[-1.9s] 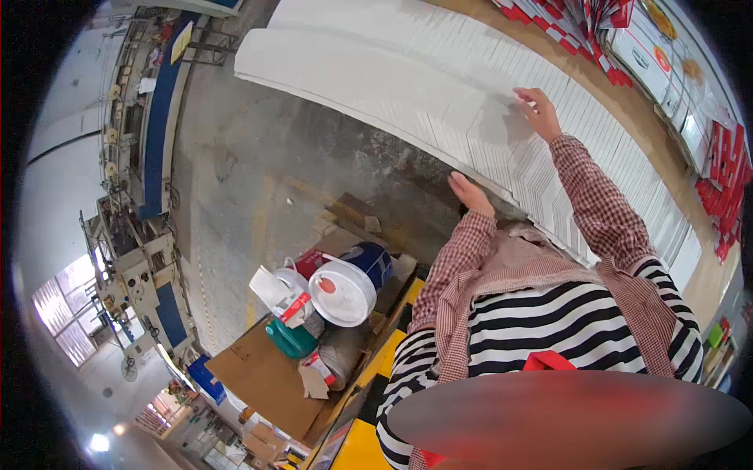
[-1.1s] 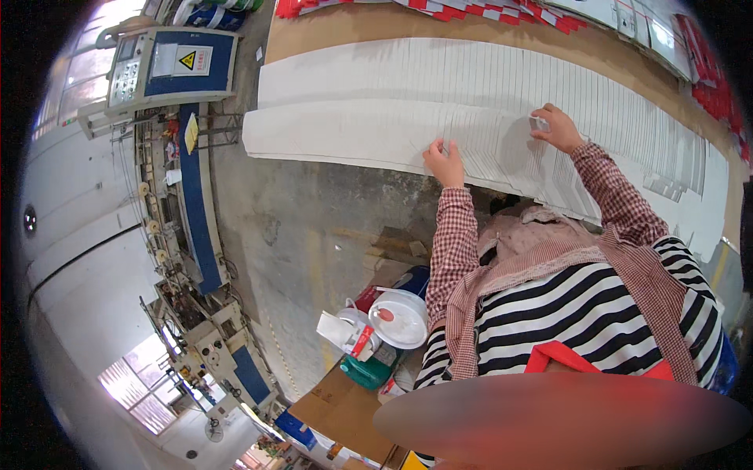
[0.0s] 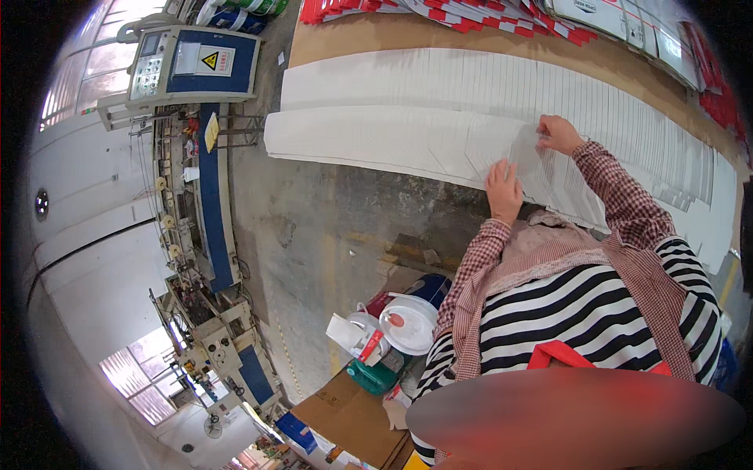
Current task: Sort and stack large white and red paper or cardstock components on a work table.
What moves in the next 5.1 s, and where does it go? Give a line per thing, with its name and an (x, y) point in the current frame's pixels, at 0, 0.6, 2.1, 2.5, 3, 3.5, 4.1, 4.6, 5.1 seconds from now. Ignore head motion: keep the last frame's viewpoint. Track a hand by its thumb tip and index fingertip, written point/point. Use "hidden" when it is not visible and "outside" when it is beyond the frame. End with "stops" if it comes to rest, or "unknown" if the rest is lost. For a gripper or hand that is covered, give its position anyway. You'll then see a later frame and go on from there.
fanned stack of white cardstock blanks: (524, 164) (526, 167) (541, 169) (542, 169) (533, 167) (587, 188) (586, 176) (591, 178) (596, 181)
left hand: (515, 180)/(506, 163) (521, 186)/(511, 165) (472, 163)/(457, 153) (476, 165)/(461, 153) (475, 156)/(461, 149) (445, 158)/(461, 154) (489, 202)/(509, 179) (551, 193)/(537, 183) (540, 185)/(530, 183)
right hand: (539, 143)/(544, 131) (538, 130)/(548, 130) (579, 137)/(587, 141) (561, 137)/(572, 138) (588, 142)/(590, 133) (682, 221)/(689, 220) (674, 225)/(679, 218) (676, 229)/(680, 222) (678, 229)/(681, 225)

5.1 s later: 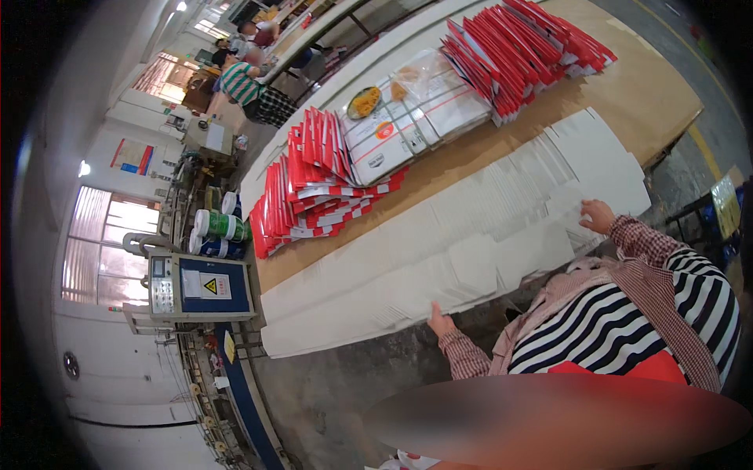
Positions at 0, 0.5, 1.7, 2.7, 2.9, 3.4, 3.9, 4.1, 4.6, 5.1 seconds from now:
fanned stack of white cardstock blanks: (473, 268) (481, 265) (484, 265) (478, 268) (480, 266) (486, 268) (491, 262) (490, 269) (477, 269) (451, 277)
left hand: (432, 303)/(433, 305) (433, 300)/(435, 307) (429, 303)/(433, 309) (435, 302)/(435, 310) (427, 305)/(435, 307) (429, 304)/(432, 307) (428, 306)/(436, 308) (430, 306)/(437, 301) (435, 304)/(452, 302) (441, 303)/(460, 296)
right hand: (583, 223)/(585, 216) (587, 224)/(590, 218) (595, 220)/(599, 216) (598, 214)/(604, 212) (598, 213)/(604, 211) (601, 213)/(607, 211) (600, 208)/(609, 207) (602, 205)/(610, 201) (605, 176)/(606, 172) (432, 239)/(426, 236)

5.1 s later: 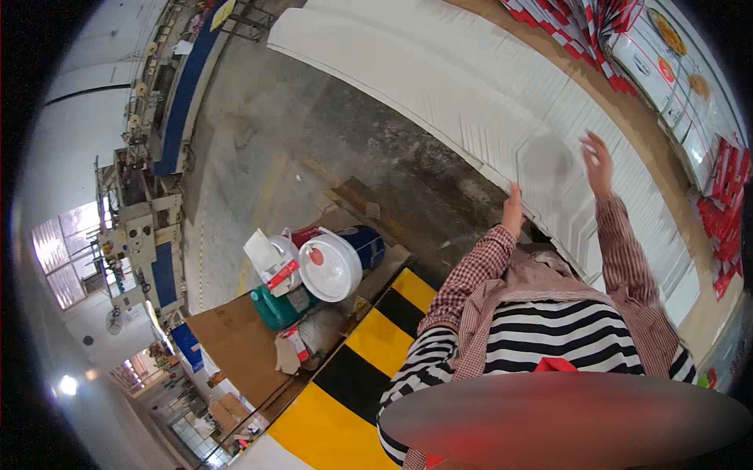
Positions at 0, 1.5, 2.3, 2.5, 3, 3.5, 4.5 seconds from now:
fanned stack of white cardstock blanks: (547, 182) (510, 148) (520, 152) (514, 148) (516, 150) (516, 153) (526, 168)
left hand: (517, 186)/(529, 198) (496, 162)/(475, 139) (501, 169)/(483, 143) stops
right hand: (588, 152)/(587, 143) (491, 92)/(489, 84) (500, 95)/(505, 95) (506, 103)/(504, 97) (500, 102)/(507, 98) (507, 105)/(517, 107) (528, 118)/(534, 124)

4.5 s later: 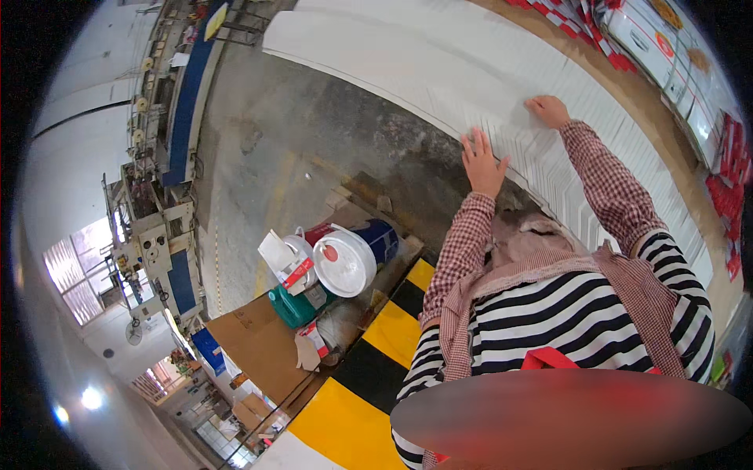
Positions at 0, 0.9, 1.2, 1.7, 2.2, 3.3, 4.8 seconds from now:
fanned stack of white cardstock blanks: (529, 153) (529, 152) (524, 144) (530, 150) (535, 152) (546, 164) (542, 161)
left hand: (506, 158)/(482, 133) (476, 165)/(488, 168) (464, 153)/(480, 158) (517, 169)/(494, 150) (528, 177)/(509, 151) unknown
right hand: (527, 103)/(534, 108) (538, 101)/(538, 85) (513, 95)/(510, 79) (540, 105)/(536, 99) (522, 111)/(528, 107) (558, 138)/(569, 140) (535, 117)/(543, 116)

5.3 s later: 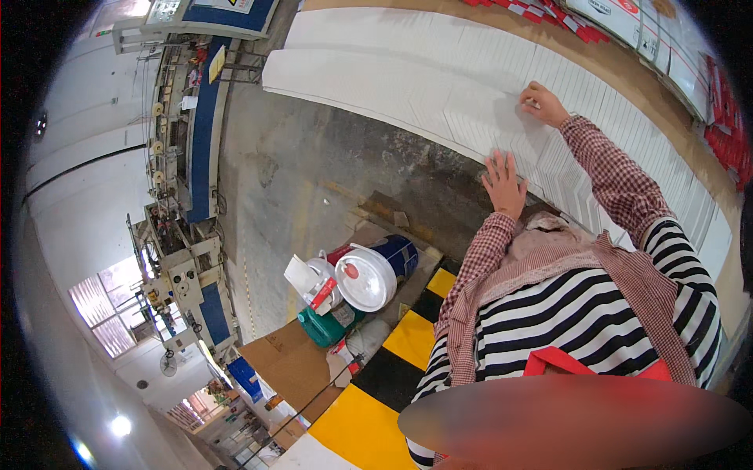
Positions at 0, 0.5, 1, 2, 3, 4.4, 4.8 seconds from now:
fanned stack of white cardstock blanks: (528, 150) (533, 151) (535, 154) (541, 164) (545, 165) (548, 168) (561, 171)
left hand: (525, 179)/(508, 153) (526, 178)/(507, 154) (527, 179)/(506, 154) (540, 187)/(521, 162) (541, 189)/(524, 163) (542, 187)/(526, 159) unknown
right hand: (524, 109)/(526, 104) (520, 115)/(522, 105) (522, 119)/(531, 115) (539, 127)/(536, 116) (543, 122)/(544, 111) (549, 131)/(559, 129) (556, 140)/(563, 132)

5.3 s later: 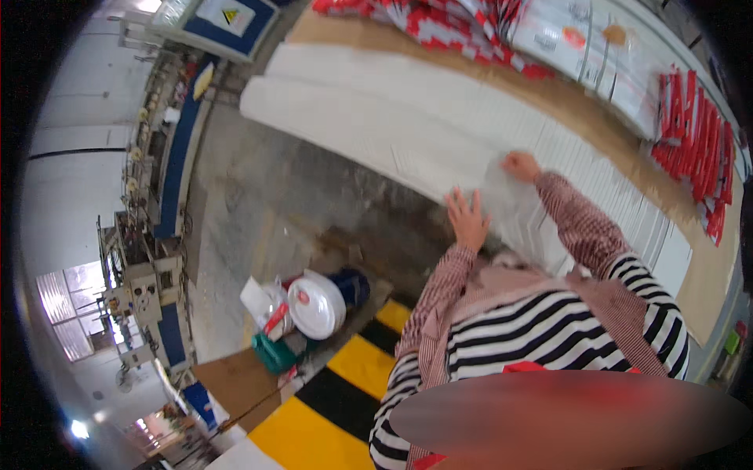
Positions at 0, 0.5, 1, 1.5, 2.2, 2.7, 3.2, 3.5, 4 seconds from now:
fanned stack of white cardstock blanks: (497, 202) (492, 202) (504, 203) (524, 224) (565, 245) (573, 252) (589, 265) (589, 264) (601, 264)
left hand: (488, 217)/(477, 191) (488, 222)/(475, 195) (490, 195)/(478, 172) (466, 177)/(468, 181) (460, 187)/(466, 182) (478, 200)/(464, 188) (599, 191)/(606, 176) (632, 204)/(639, 189) (637, 197)/(637, 188)
right hand: (503, 165)/(510, 165) (500, 164)/(507, 165) (501, 163)/(506, 163) (516, 172)/(523, 164) (629, 280)/(636, 276) (626, 283)/(635, 272) (599, 325)/(585, 315) (594, 323)/(596, 299) (607, 315)/(608, 289)

